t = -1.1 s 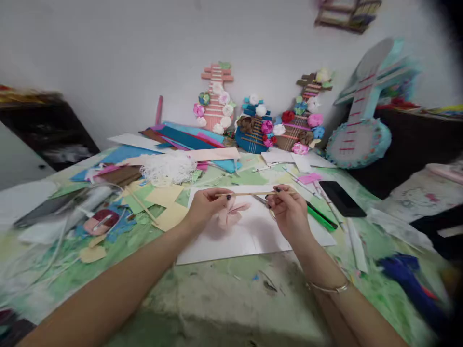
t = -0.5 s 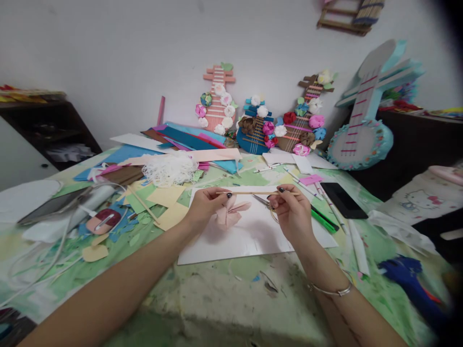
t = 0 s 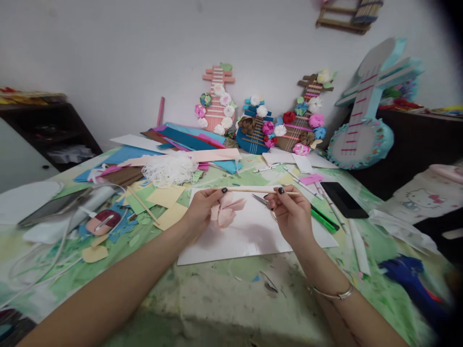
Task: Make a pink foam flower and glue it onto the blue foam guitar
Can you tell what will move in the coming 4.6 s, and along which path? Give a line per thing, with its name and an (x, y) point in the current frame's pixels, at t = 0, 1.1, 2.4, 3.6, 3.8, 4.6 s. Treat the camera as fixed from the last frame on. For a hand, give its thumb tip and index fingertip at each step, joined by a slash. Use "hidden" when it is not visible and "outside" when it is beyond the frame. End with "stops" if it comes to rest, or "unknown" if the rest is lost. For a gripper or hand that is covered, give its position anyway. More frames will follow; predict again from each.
pink foam flower: (227, 210) (226, 212) (230, 210) (233, 202) stops
thin wooden stick: (250, 191) (247, 199) (247, 198) (247, 202) stops
left hand: (230, 191)/(224, 199) (231, 196)/(231, 197) (231, 198)/(233, 196) (235, 205)/(234, 187) (236, 205)/(234, 188) (239, 208)/(235, 195)
right hand: (279, 190)/(281, 195) (268, 205)/(265, 213) (268, 200)/(266, 203) (268, 201)/(269, 203) (269, 201)/(270, 203) (262, 204)/(258, 207)

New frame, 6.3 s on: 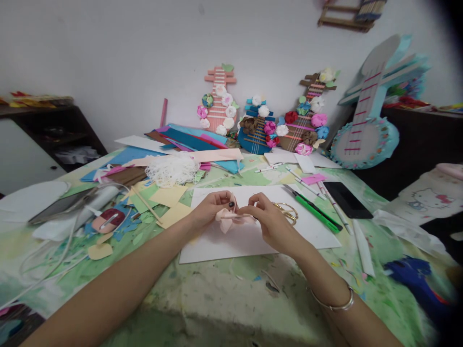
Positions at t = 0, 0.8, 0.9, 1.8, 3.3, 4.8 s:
pink foam flower: (231, 217) (238, 211) (239, 211) (240, 215) (238, 217) (234, 219)
thin wooden stick: (246, 215) (250, 209) (251, 209) (253, 211) (251, 206) (245, 212)
left hand: (238, 205)/(234, 206) (241, 215)/(239, 208) (240, 212)/(238, 206) (241, 209)/(239, 204) stops
right hand: (266, 222)/(237, 214) (269, 219)/(245, 209) (268, 219)/(244, 209) (263, 210)/(244, 205) (263, 203)/(253, 200) (247, 217)/(240, 213)

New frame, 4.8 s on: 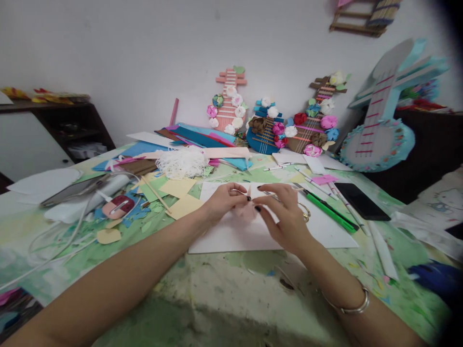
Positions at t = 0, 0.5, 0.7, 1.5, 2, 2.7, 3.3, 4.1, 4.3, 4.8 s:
pink foam flower: (247, 209) (251, 202) (252, 202) (247, 213) (249, 211) (249, 210) (251, 205) (259, 204) stops
thin wooden stick: (260, 201) (263, 202) (263, 202) (264, 206) stops
left hand: (251, 198)/(246, 193) (255, 202)/(249, 194) (255, 204)/(250, 187) (258, 200)/(255, 199) (256, 194)/(254, 196) (256, 196)/(254, 196) (258, 198)/(250, 192) (252, 203)/(252, 207) stops
right hand: (262, 207)/(254, 202) (270, 196)/(277, 208) (265, 199)/(272, 196) (260, 204)/(274, 206) (262, 200)/(277, 203) (262, 199)/(278, 202) (263, 199)/(278, 202) (261, 201)/(273, 205) stops

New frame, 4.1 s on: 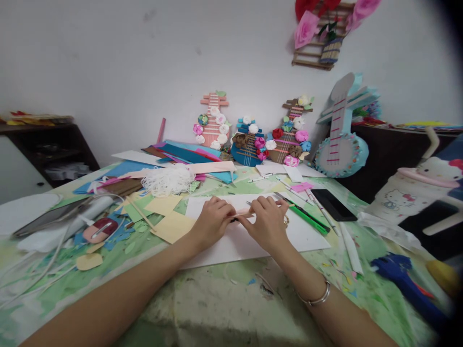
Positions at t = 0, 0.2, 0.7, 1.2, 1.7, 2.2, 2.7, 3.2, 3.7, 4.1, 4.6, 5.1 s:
pink foam flower: (239, 215) (239, 215) (239, 214) (238, 214) (237, 214) (236, 214) (231, 213) (225, 220) (228, 219) (234, 235) (233, 233) (232, 231)
thin wooden stick: (247, 216) (247, 216) (246, 215) (246, 215) (246, 214) (245, 213) (244, 209) (242, 210) (265, 191) (249, 203) (252, 206) (249, 208)
left hand: (233, 215)/(233, 219) (232, 216)/(232, 220) (232, 215)/(232, 219) (230, 214)/(229, 218) (228, 214)/(229, 218) (229, 214)/(228, 216) (227, 200)/(226, 191) (228, 210)/(231, 208) (231, 208)/(232, 209) (241, 224)/(238, 219) (239, 222)/(234, 219) (240, 219)/(234, 217)
right hand: (240, 212)/(252, 215) (239, 212)/(251, 216) (240, 211)/(251, 215) (240, 212)/(249, 214) (242, 212)/(247, 214) (243, 211)/(247, 212) (250, 206)/(252, 210) (248, 205)/(249, 210) (262, 195)/(263, 203) (238, 220)/(235, 215) (236, 218)/(239, 218) (235, 221)/(241, 220)

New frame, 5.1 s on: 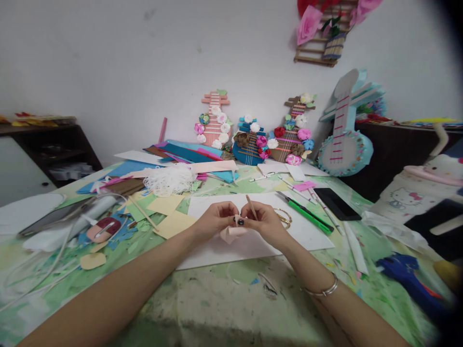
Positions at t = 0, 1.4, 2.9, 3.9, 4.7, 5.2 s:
left hand: (242, 219)/(236, 217) (243, 221)/(237, 218) (241, 216)/(240, 208) (237, 206)/(235, 210) (237, 212)/(236, 207) (240, 215)/(237, 209)
right hand: (237, 221)/(244, 219) (240, 218)/(245, 211) (249, 207)/(256, 211) (245, 206)/(257, 212) (245, 205)/(253, 212) (247, 205)/(254, 211)

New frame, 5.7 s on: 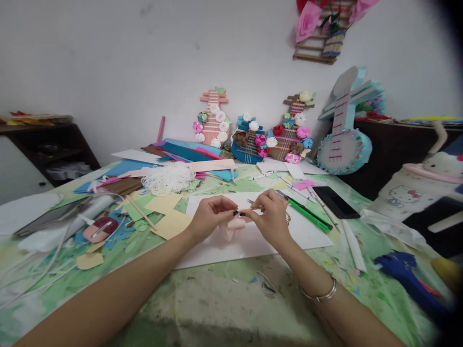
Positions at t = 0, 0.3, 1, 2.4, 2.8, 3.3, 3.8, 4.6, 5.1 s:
pink foam flower: (234, 225) (235, 221) (235, 220) (238, 212) (237, 207) (238, 206) (237, 204) (238, 204) (241, 204)
left hand: (239, 213)/(235, 209) (239, 214)/(235, 208) (238, 213)/(237, 209) (236, 210)/(234, 208) (236, 210)/(235, 208) (234, 210)/(235, 208) stops

